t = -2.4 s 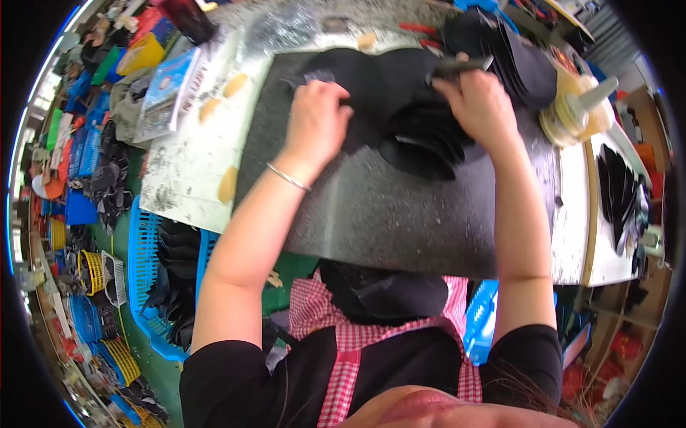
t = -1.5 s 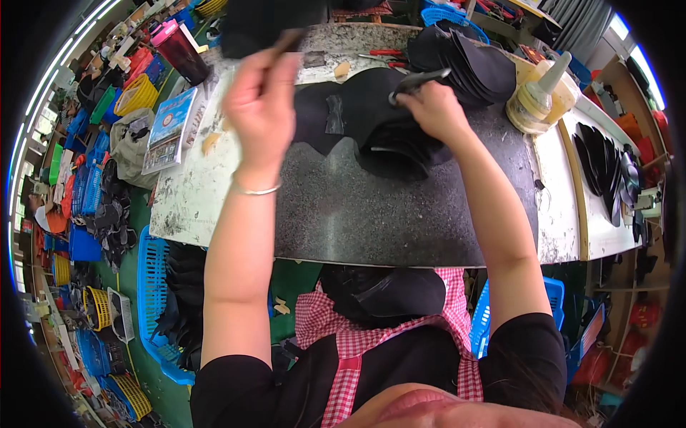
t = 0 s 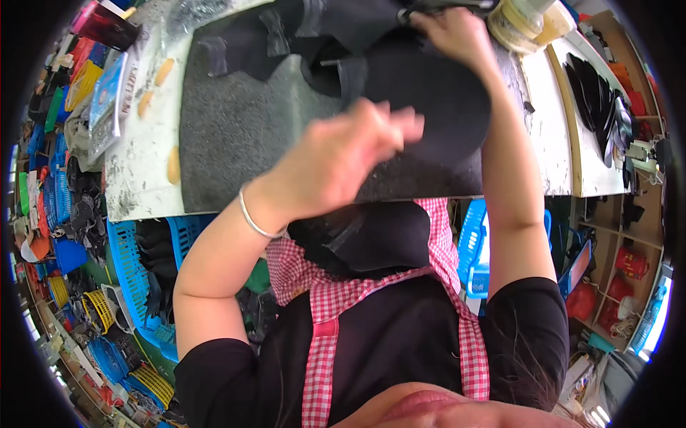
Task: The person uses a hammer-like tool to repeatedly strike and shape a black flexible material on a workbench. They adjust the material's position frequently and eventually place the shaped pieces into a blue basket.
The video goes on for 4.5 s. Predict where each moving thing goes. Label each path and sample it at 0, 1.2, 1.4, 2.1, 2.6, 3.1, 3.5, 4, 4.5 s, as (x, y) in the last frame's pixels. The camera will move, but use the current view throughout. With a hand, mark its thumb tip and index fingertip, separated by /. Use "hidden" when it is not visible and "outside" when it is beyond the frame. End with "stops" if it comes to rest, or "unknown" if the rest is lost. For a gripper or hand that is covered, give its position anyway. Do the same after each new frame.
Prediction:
metal hammer: (429, 11) (437, 128) (437, 108) (407, 137) (382, 147) (358, 148) (409, 203) (514, 126) (450, 142)
black leather piece: (416, 98) (386, 196) (387, 197) (364, 205) (360, 209) (357, 220) (385, 254) (381, 228) hidden
black leather piece: (295, 30) hidden hidden hidden hidden hidden hidden (296, 47) (389, 198)
left hand: (386, 144)/(390, 142) (366, 154)/(378, 139) (368, 154)/(378, 140) (340, 159)/(345, 152) (321, 171)/(323, 162) (331, 239)/(344, 215) (338, 279)/(370, 268) outside (358, 247)/(370, 215)
right hand: (419, 24)/(436, 22) (411, 146)/(419, 134) (408, 128)/(417, 114) (385, 149)/(392, 133) (362, 158)/(371, 143) (340, 173)/(345, 155) (399, 223)/(404, 208) (478, 151)/(493, 132) (418, 161)/(424, 147)

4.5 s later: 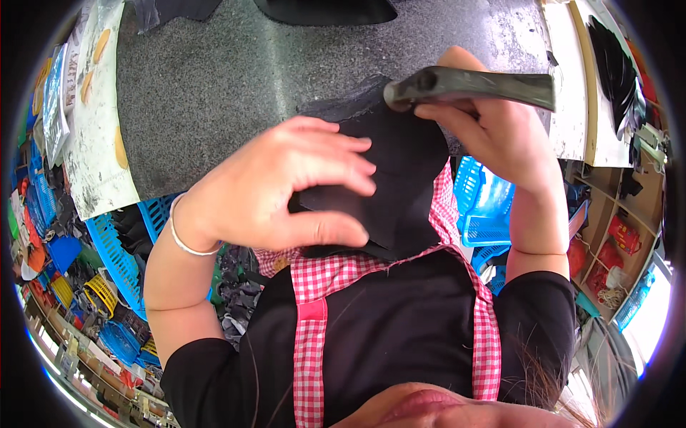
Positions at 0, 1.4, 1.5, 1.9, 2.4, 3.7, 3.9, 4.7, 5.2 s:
metal hammer: (466, 87) (447, 63) (435, 78) (394, 95) (369, 104) (502, 122) (548, 131) (449, 93) (463, 68)
black leather piece: (381, 160) (373, 171) (369, 177) (361, 186) (348, 201) (377, 210) (377, 210) hidden hidden
black leather piece: hidden hidden hidden hidden hidden outside outside (361, 153) (383, 151)
black leather piece: hidden hidden hidden hidden hidden hidden hidden (248, 32) (232, 44)
left hand: (342, 223)/(356, 183) (344, 107)/(353, 100) (333, 108)/(342, 98) (303, 124)/(308, 115) (289, 137)/(290, 128) outside outside outside (348, 83)/(344, 48)
right hand: (421, 109)/(429, 91) (402, 86)/(415, 65) (396, 92)/(411, 73) (359, 112)/(379, 90) (333, 127)/(336, 89) (461, 160)/(468, 132) (500, 161)/(513, 124) (409, 114)/(422, 91) (421, 90)/(429, 70)

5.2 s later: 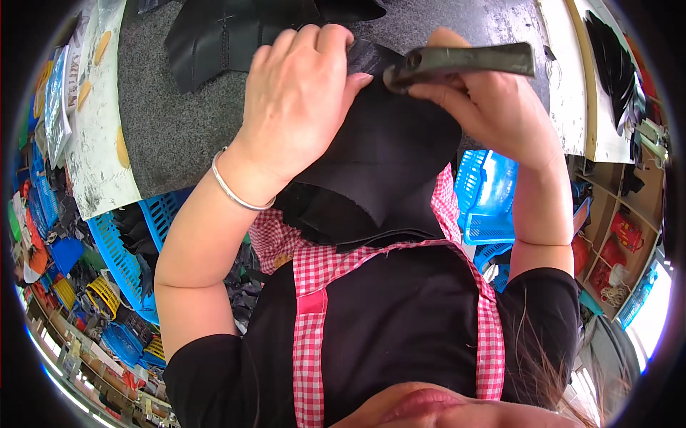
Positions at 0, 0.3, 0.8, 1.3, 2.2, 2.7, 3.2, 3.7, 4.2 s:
metal hammer: (459, 62) (453, 43) (432, 32) (437, 16) (371, 39) (322, 53) (393, 178) (467, 146) (484, 63)
black leather piece: (381, 144) (383, 148) (378, 149) (381, 146) (354, 162) (366, 177) (359, 223) (368, 206) hidden
black leather piece: (230, 37) (230, 37) (230, 37) (230, 37) (230, 37) (230, 37) (230, 37) (171, 41) (378, 155)
left hand: (346, 80)/(342, 46) (351, 85)/(346, 58) (352, 83)/(347, 53) (345, 84)/(356, 65) (283, 111)/(284, 100) (314, 205)/(347, 175) (341, 185)/(343, 151) (130, 53)/(122, 43) (374, 92)/(349, 55)
right hand: (418, 85)/(425, 65) (412, 69)/(423, 47) (398, 63)/(417, 42) (394, 52)/(410, 27) (337, 87)/(359, 77) (297, 98)/(316, 84) (385, 209)/(377, 184) (430, 174)/(446, 151) (439, 80)/(449, 59)

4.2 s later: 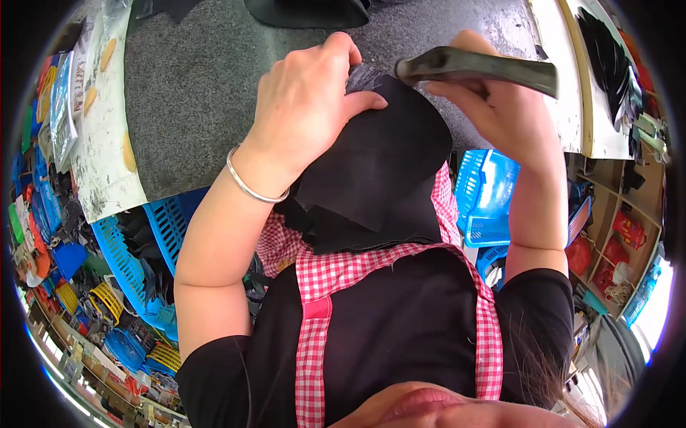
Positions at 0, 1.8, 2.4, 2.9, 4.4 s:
metal hammer: (475, 67) (338, 68) (398, 187) (494, 133) (435, 58)
black leather piece: (375, 158) (349, 175) (360, 207) (367, 205) hidden
black leather piece: (169, 9) hidden hidden hidden (372, 168)
left hand: (372, 99)/(347, 64) (285, 145)/(283, 132) (304, 205)/(331, 179) unknown
right hand: (432, 85)/(442, 64) (311, 119)/(325, 95) (392, 214)/(392, 193) (459, 153)/(465, 128) (401, 87)/(411, 71)

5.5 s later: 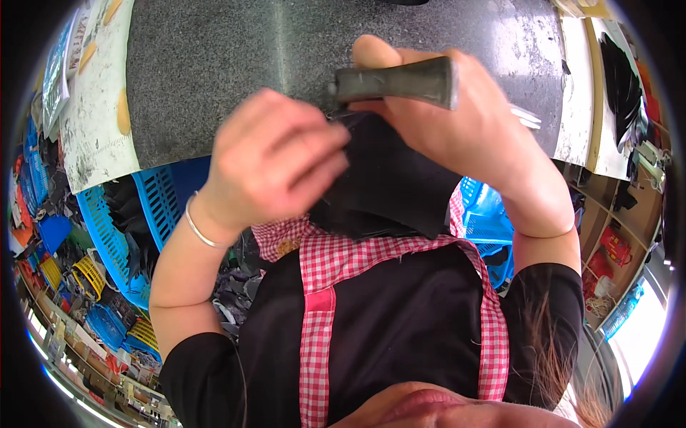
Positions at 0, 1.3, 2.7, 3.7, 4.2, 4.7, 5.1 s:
metal hammer: (393, 82) (435, 167) (502, 45) (482, 52) (468, 61) (423, 86) (402, 77)
black leather piece: (391, 177) (397, 192) hidden hidden hidden hidden hidden
black leather piece: hidden hidden (426, 140) (422, 154) (413, 159) (397, 172) (391, 183)
left hand: (324, 154)/(350, 131) (339, 207)/(383, 176) (371, 179)/(388, 170) (387, 93)/(397, 72) (370, 97)/(380, 85) (332, 115)/(339, 104) (321, 139)/(326, 128)
right hand: (364, 96)/(376, 71) (421, 196)/(421, 177) (464, 69)/(473, 52) (442, 70)/(456, 55) (428, 75)/(443, 56) (390, 100)/(408, 81) (360, 107)/(375, 82)

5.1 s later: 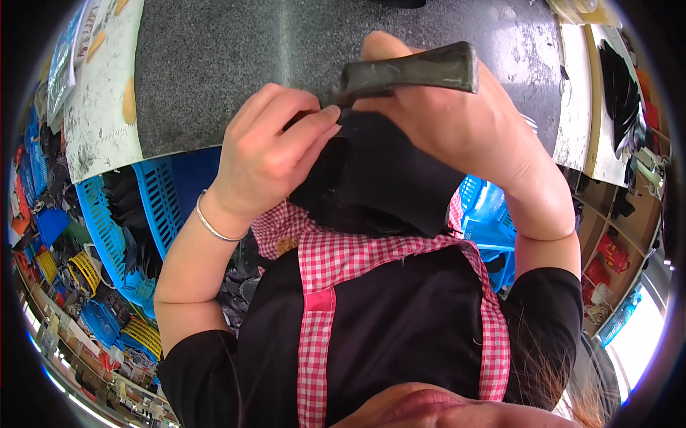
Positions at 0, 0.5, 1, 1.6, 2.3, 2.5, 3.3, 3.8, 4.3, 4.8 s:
metal hammer: (407, 73) (444, 142) (487, 138) (483, 91) (522, 61) (529, 25) (560, 64) (487, 59) (484, 53) (449, 68)
black leather piece: (394, 173) (406, 209) (403, 218) stops
black leather piece: hidden hidden outside (418, 116) (423, 86) (435, 80) (429, 124) (415, 134) (421, 134) (398, 146)
left hand: (325, 132)/(331, 119) (335, 221)/(381, 199) outside (386, 81)/(391, 53) outside outside (436, 61)/(436, 57) (397, 66)/(406, 52) (386, 71)/(403, 57) (353, 87)/(364, 76)
right hand: (366, 100)/(381, 76) (412, 162)/(423, 138) (451, 164)/(464, 144) (445, 103)/(457, 86) (473, 71)/(492, 60) (480, 34)/(495, 19) (507, 91)/(515, 62) (450, 65)/(457, 52) (448, 62)/(467, 48) (418, 71)/(431, 51)

